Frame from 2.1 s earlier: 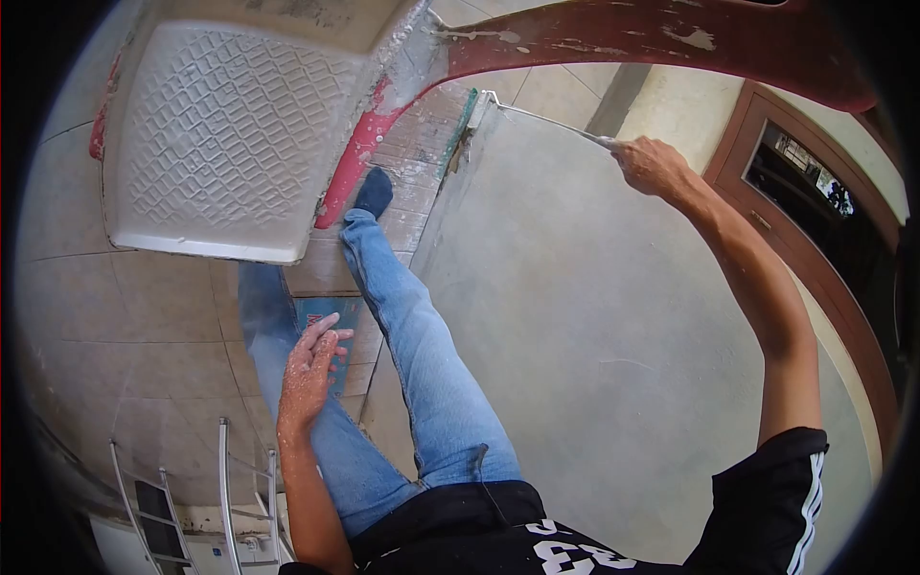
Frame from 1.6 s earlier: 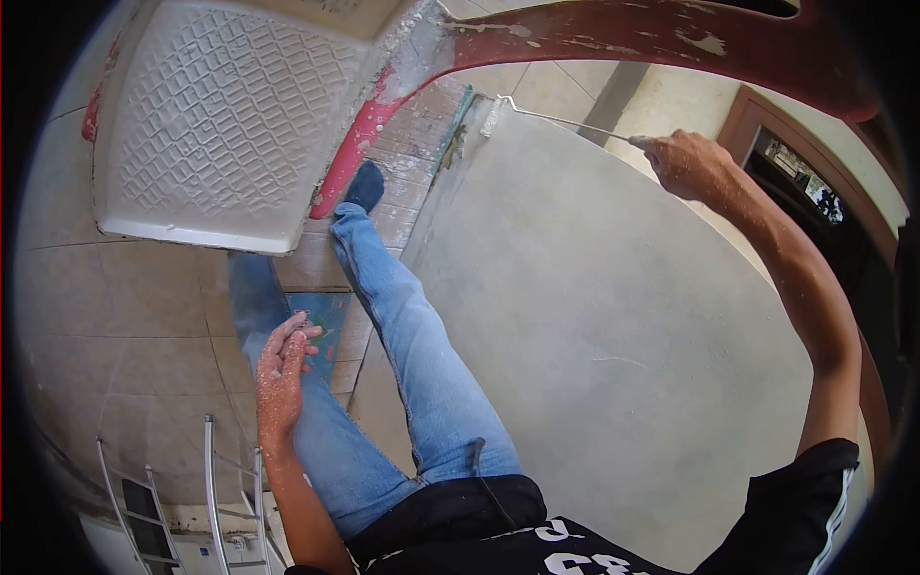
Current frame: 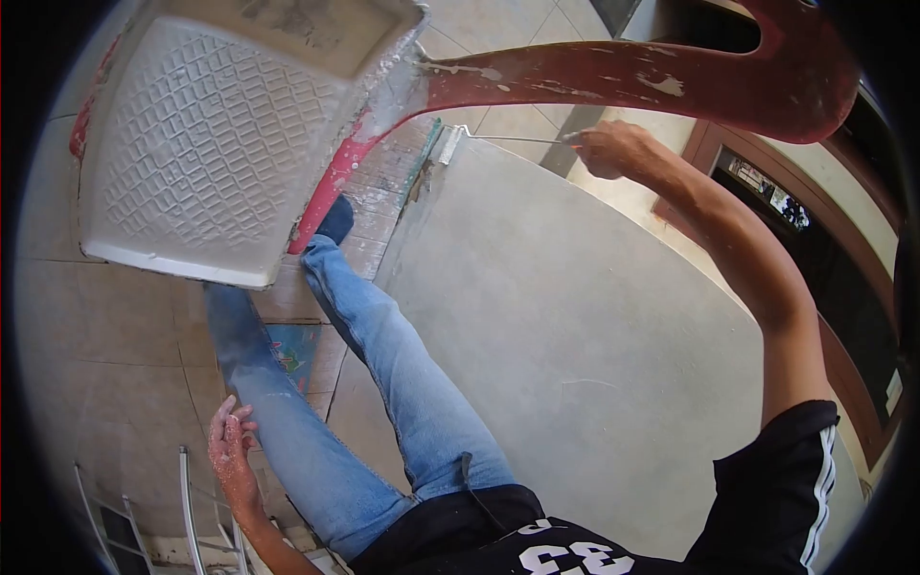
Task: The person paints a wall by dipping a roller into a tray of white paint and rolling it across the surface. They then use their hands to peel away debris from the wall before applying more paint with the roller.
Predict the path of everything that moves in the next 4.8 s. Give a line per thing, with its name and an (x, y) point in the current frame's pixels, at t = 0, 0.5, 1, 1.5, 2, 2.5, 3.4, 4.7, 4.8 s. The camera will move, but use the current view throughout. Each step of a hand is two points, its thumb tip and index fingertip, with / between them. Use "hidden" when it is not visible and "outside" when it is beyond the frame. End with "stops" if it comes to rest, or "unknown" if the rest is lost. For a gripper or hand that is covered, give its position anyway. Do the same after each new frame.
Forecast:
paint roller with orange handle: (520, 139) (568, 168) (557, 163) (558, 186) (479, 179) (477, 191) (469, 202) (498, 258) (487, 263)
left hand: (232, 417)/(233, 399) (232, 423)/(237, 405) (218, 445)/(220, 432) (223, 453)/(226, 441) (220, 468)/(222, 455) (223, 461)/(226, 448) (228, 458)/(230, 443) (232, 437)/(238, 422) (289, 428)/(298, 415)
right hand: (590, 155)/(568, 146) (651, 201)/(641, 189) (634, 191)/(622, 178) (636, 231)/(620, 210) (540, 207)/(535, 201) (530, 220)/(535, 223) (527, 230)/(524, 222) (553, 305)/(549, 283) (529, 338)/(527, 297)

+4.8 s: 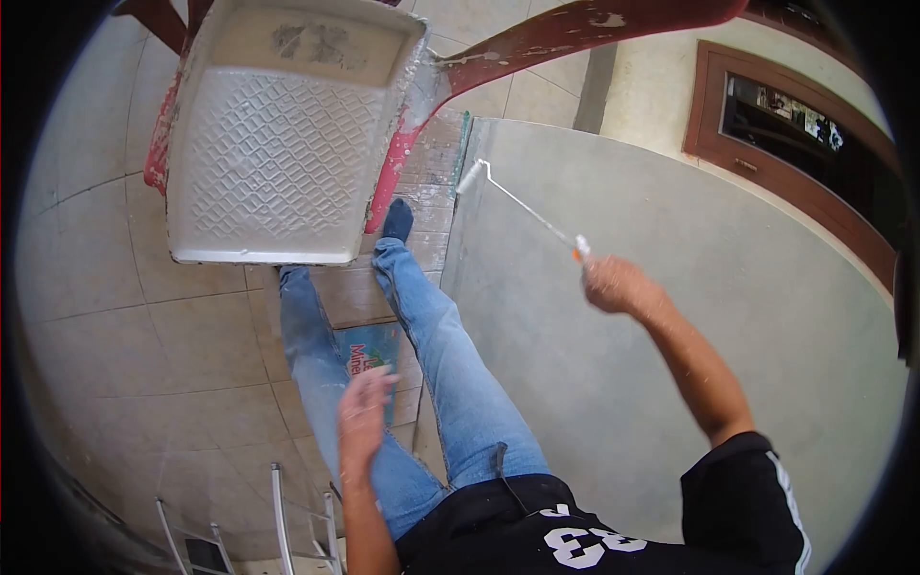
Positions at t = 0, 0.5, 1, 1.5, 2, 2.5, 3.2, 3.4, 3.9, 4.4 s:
paint roller with orange handle: (535, 214) (447, 281) (397, 306) (392, 294) (389, 297) (386, 302) (393, 288) stops
paint-covered strip of tape: hidden hidden hidden hidden hidden hidden (473, 165) (470, 186) (424, 219) (431, 192)
left hand: (379, 376)/(387, 369) (466, 319)/(481, 322) (407, 348)/(410, 353) (410, 348)/(409, 357) (406, 356)/(406, 362) (400, 366)/(399, 371) (411, 343)/(409, 353) (409, 351)/(404, 358) (410, 348)/(411, 354) (404, 353)/(405, 355)
right hand: (587, 274)/(577, 237) (478, 347)/(484, 312) (483, 171)/(482, 169) (473, 165)/(469, 158) (473, 163)/(469, 157) (468, 164)/(467, 158) (460, 192)/(459, 182) (448, 215)/(448, 206) (420, 222)/(424, 221) (448, 186)/(449, 183)

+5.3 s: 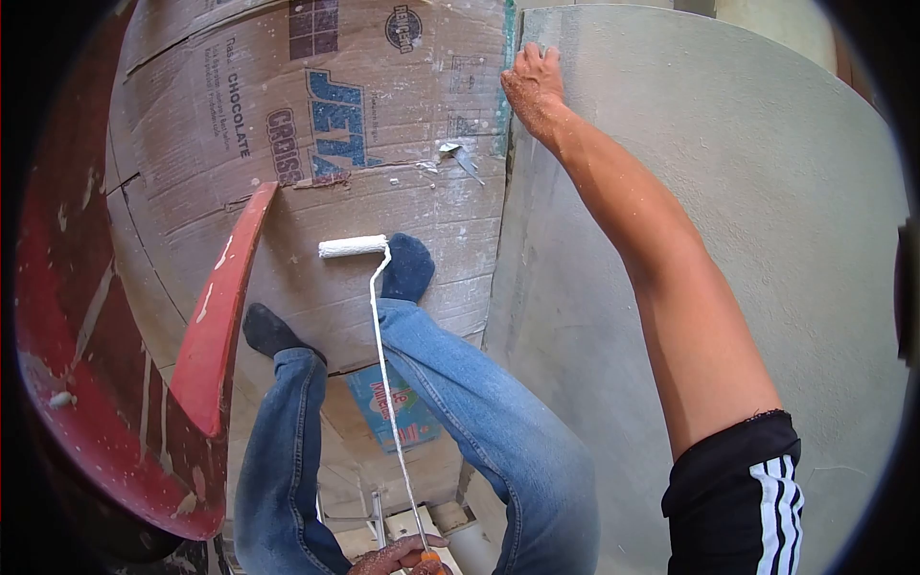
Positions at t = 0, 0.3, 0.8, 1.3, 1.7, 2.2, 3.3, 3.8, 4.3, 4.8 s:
paint roller with orange handle: (390, 405) (389, 406) (389, 409) (387, 415) (376, 419) (376, 414) (512, 503) (634, 549) hidden hidden
paint-covered strip of tape: (543, 53) (537, 52) (532, 139) (448, 231) (472, 140) (454, 145) hidden hidden hidden hidden
left hand: (429, 559)/(436, 546) (427, 562)/(432, 547) (431, 563)/(434, 551) (427, 564)/(422, 543) (410, 565)/(414, 555) (408, 567)/(410, 551) (542, 555)/(539, 539) outside outside outside
right hand: (520, 87)/(520, 80) (527, 91)/(525, 76) (494, 198)/(499, 183) (448, 248)/(452, 239) (466, 145)/(477, 134) (455, 163)/(464, 146) (543, 403)/(540, 379) outside outside unknown

